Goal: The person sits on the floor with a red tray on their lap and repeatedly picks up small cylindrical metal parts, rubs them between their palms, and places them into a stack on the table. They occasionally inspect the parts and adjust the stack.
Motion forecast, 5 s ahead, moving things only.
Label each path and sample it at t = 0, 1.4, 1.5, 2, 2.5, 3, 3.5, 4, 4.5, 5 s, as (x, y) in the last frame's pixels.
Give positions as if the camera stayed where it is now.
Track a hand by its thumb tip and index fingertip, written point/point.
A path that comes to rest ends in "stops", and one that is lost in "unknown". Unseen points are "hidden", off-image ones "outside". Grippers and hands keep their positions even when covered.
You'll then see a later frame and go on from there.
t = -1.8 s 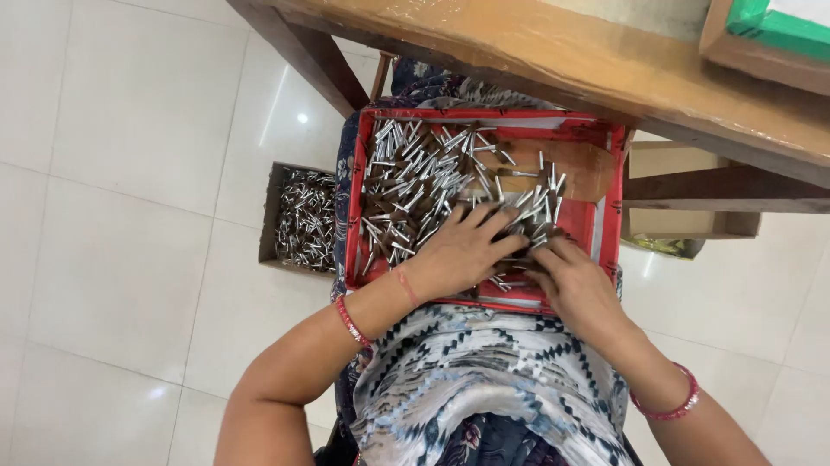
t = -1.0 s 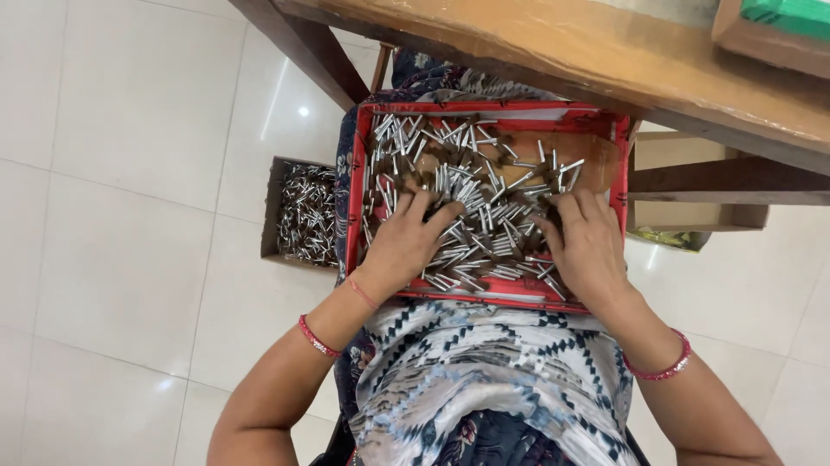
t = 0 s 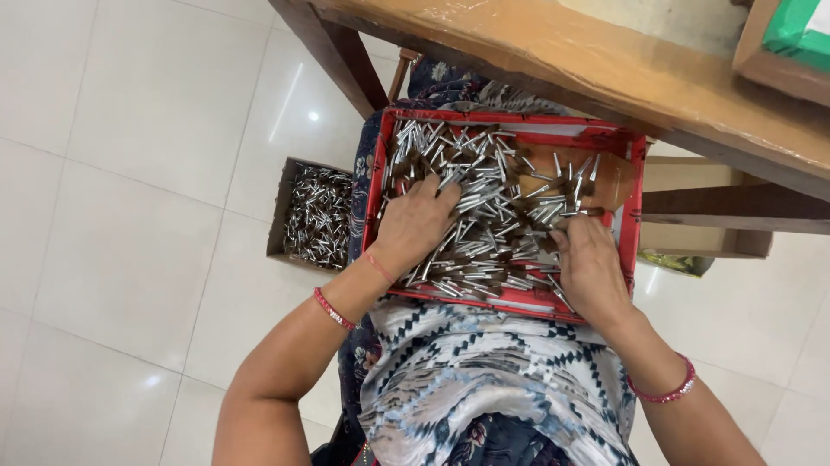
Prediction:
pile of loose brush heads: (480, 210) (468, 191) (477, 204) (479, 193) (497, 205) (504, 211) (502, 200) (491, 209) (494, 189) (494, 189)
left hand: (451, 214)/(454, 194) (483, 229)/(469, 229) (436, 205)/(425, 201) (482, 251)/(495, 230) (472, 182)/(459, 131) (473, 188)/(460, 163) (441, 260)/(489, 242) (441, 179)/(449, 163) (497, 231)/(502, 212) (510, 265)/(514, 257)
right hand: (558, 235)/(561, 230) (515, 264)/(498, 238) (536, 249)/(529, 233) (556, 232)/(558, 230) (544, 248)/(555, 223) (612, 225)/(625, 216) (553, 282)/(558, 260) (551, 275)/(551, 262) (508, 254)/(521, 219) (525, 261)/(519, 251)

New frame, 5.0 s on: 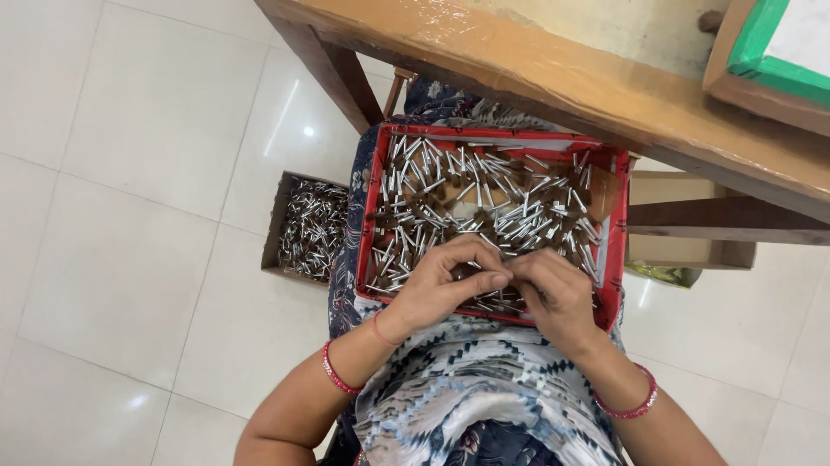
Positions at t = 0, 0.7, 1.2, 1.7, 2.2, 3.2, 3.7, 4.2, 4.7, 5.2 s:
red cardboard tray: (494, 227) (484, 228) (261, 207) (240, 257) (267, 219) (377, 180) (469, 214) stops
pile of loose brush heads: (488, 214) (476, 230) (254, 222) (246, 253) (282, 217) stops
white box lid with green tape: (776, 60) (776, 60) hidden hidden hidden outside outside outside outside outside
left hand: (502, 283)/(505, 275) (368, 228)/(363, 218) (138, 271)/(169, 253) (196, 282)/(190, 278) (265, 248)/(236, 229) (221, 185)/(229, 160) (431, 65)/(433, 26) (757, 82)/outside outside outside
right hand: (516, 279)/(510, 269) (593, 241)/(609, 212) (427, 202)/(427, 171) (439, 188)/(435, 179) (439, 183)/(434, 174) outside outside outside outside outside

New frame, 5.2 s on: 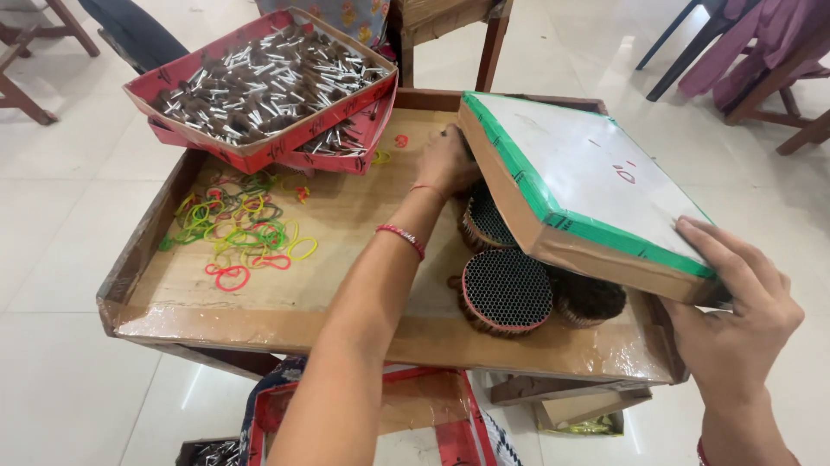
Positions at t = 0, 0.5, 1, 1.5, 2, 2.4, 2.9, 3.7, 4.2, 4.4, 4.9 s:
white box lid with green tape: (590, 188) (552, 219) (537, 229) stops
large round bundle of brush heads: (467, 153) (363, 238) (344, 289) (334, 276) (332, 284) (328, 286) (338, 280) (356, 248) stops
red rubber band: hidden (386, 225) (355, 255) (322, 287) (315, 301) (309, 298) (322, 278) hidden hidden hidden hidden
green rubber band: hidden hidden hidden hidden hidden hidden hidden (358, 255) (338, 264) (338, 261) hidden
left hand: (490, 159)/(455, 132) (380, 256)/(321, 191) (360, 297)/(321, 253) (318, 305)/(303, 287) (300, 306)/(284, 284) (303, 307)/(281, 272) (317, 296)/(306, 286) (249, 223)/(240, 218) (337, 279)/(318, 252) (345, 278)/(319, 242) (235, 229)/(214, 208)
right hand: (658, 282)/(684, 234) (582, 344)/(587, 271) (361, 325)/(340, 238) (352, 310)/(326, 228) (347, 311)/(330, 223) (336, 312)/(343, 237) (349, 317)/(328, 233) (356, 284)/(356, 198) (356, 287)/(357, 209) (356, 279)/(356, 210) (359, 281)/(348, 200)

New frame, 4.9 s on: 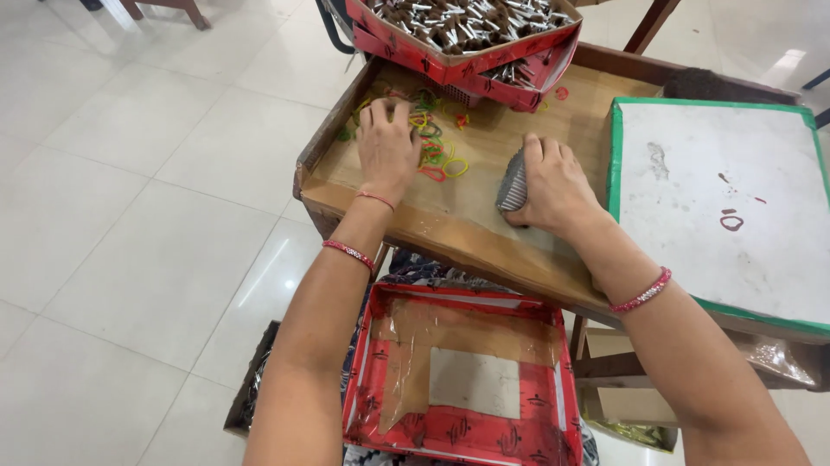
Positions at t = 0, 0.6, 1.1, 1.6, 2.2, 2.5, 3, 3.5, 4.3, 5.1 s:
large round bundle of brush heads: (517, 183) (515, 188) (522, 163) (516, 175) (527, 176) stops
handful of brush heads: hidden hidden hidden hidden (498, 210) (502, 212) (512, 209) (472, 348) (451, 338) (458, 361)
left hand: (412, 137)/(405, 112) (441, 194)/(444, 184) (389, 281)/(393, 272) (361, 322)/(368, 314) (356, 340)/(359, 331) (354, 343)/(357, 334) (360, 376)/(354, 341) (473, 380)/(491, 317) (418, 295)/(438, 286) (457, 330)/(462, 304)
right hand: (509, 216)/(529, 138) (501, 234)/(519, 136) (460, 215)/(524, 148) (494, 236)/(521, 173) (509, 219)/(507, 186) (508, 223)/(509, 199) (500, 232)/(512, 204) (462, 334)/(454, 317) (481, 317)/(447, 311) (457, 317)/(431, 306)

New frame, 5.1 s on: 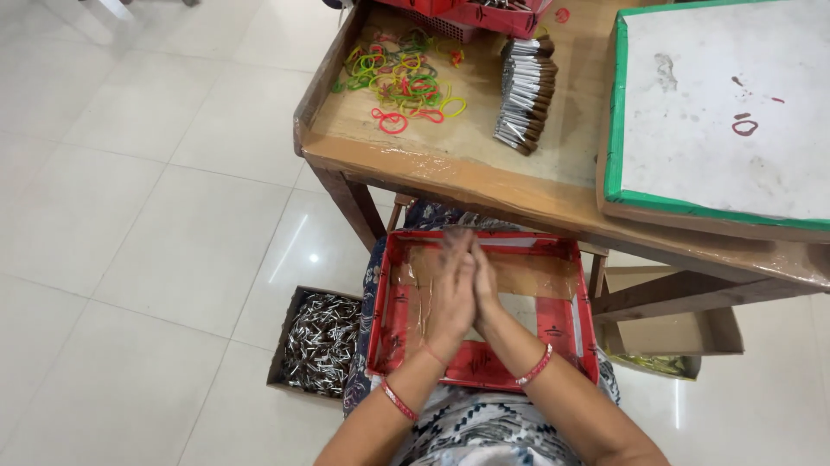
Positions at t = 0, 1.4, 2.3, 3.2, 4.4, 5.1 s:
handful of brush heads: (472, 287) (456, 287) (450, 296) (477, 291) stops
left hand: (467, 257)/(471, 234) (443, 243)/(441, 220) (435, 246)/(436, 223) (472, 258)/(468, 231) (451, 246)/(454, 224) (475, 263)/(471, 237)
right hand: (467, 247)/(442, 242) (461, 253)/(442, 248) (463, 261)/(442, 259) (455, 257)/(437, 252) (474, 260)/(450, 240) (469, 253)/(445, 244)

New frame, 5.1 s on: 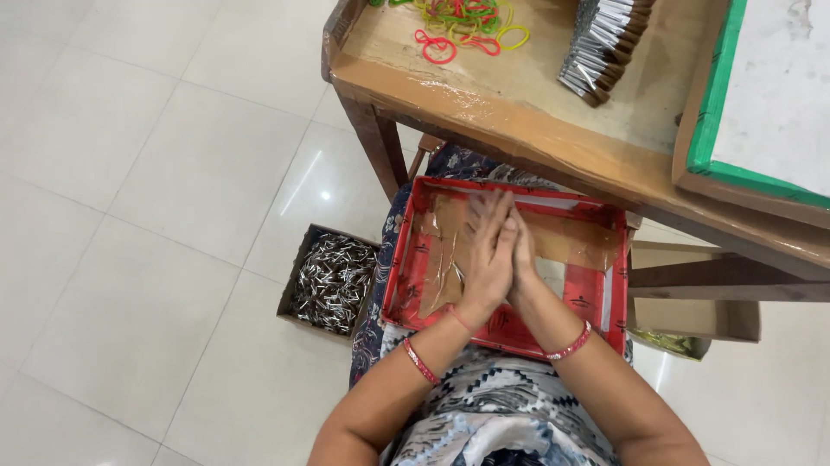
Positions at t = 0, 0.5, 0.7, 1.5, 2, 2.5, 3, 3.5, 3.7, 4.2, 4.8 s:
handful of brush heads: (511, 259) (511, 258) (499, 257) (539, 263) (537, 257) (555, 254) (544, 255) (542, 247) (551, 261) (539, 257) (524, 258)
left hand: (511, 225)/(509, 196) (509, 225)/(506, 197) (491, 211)/(496, 187) (511, 204)/(509, 176) (548, 239)/(550, 210) (523, 204)/(522, 182) (520, 203)/(520, 179) (553, 231)/(556, 203) (527, 201)/(528, 179) (551, 234)/(560, 209) (533, 212)/(533, 186)
right hand: (505, 212)/(477, 200) (503, 211)/(479, 196) (493, 213)/(467, 206) (542, 229)/(521, 199) (548, 223)/(521, 198) (564, 219)/(531, 195) (554, 222)/(532, 194) (556, 223)/(535, 192) (555, 223)/(528, 194) (546, 220)/(526, 196) (545, 223)/(523, 203)

